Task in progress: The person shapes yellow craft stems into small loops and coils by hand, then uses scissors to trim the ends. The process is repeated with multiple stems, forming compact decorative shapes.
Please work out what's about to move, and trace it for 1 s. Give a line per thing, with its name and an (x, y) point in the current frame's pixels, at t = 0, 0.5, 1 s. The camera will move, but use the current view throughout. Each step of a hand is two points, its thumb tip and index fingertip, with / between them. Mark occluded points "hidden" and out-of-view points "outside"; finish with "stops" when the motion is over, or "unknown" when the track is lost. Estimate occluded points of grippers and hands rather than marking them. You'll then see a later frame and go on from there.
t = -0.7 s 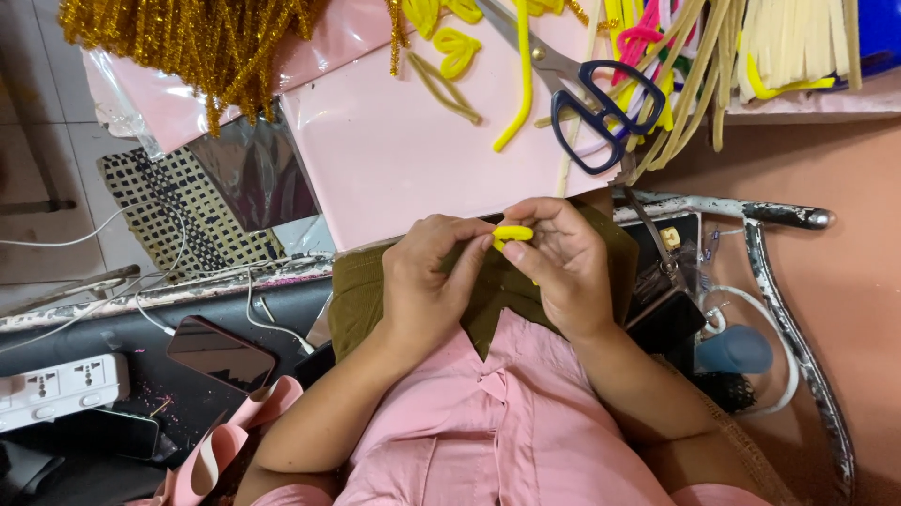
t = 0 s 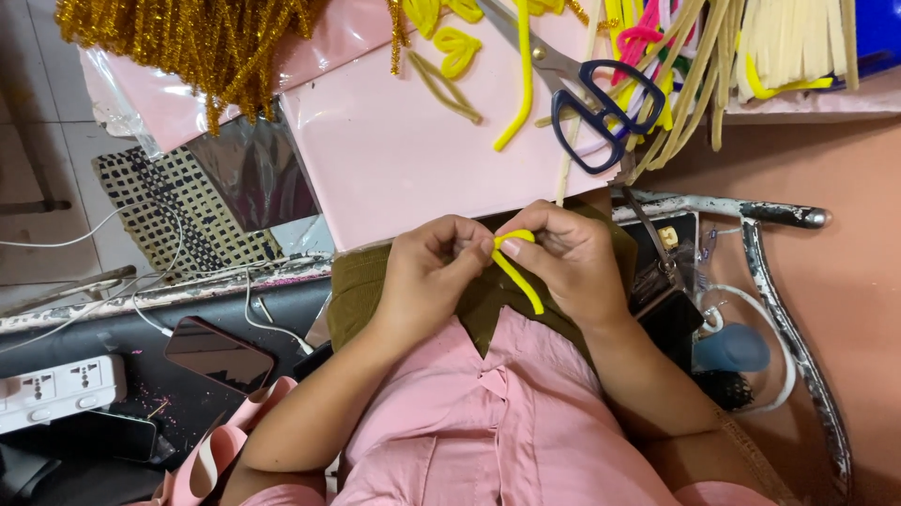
yellow craft stem: (510, 261) (524, 272) (534, 267)
left hand: (489, 242)/(492, 249) (483, 249)/(491, 240) (500, 258)/(490, 249)
right hand: (499, 244)/(499, 235) (517, 252)/(513, 245) (512, 253)/(512, 252)

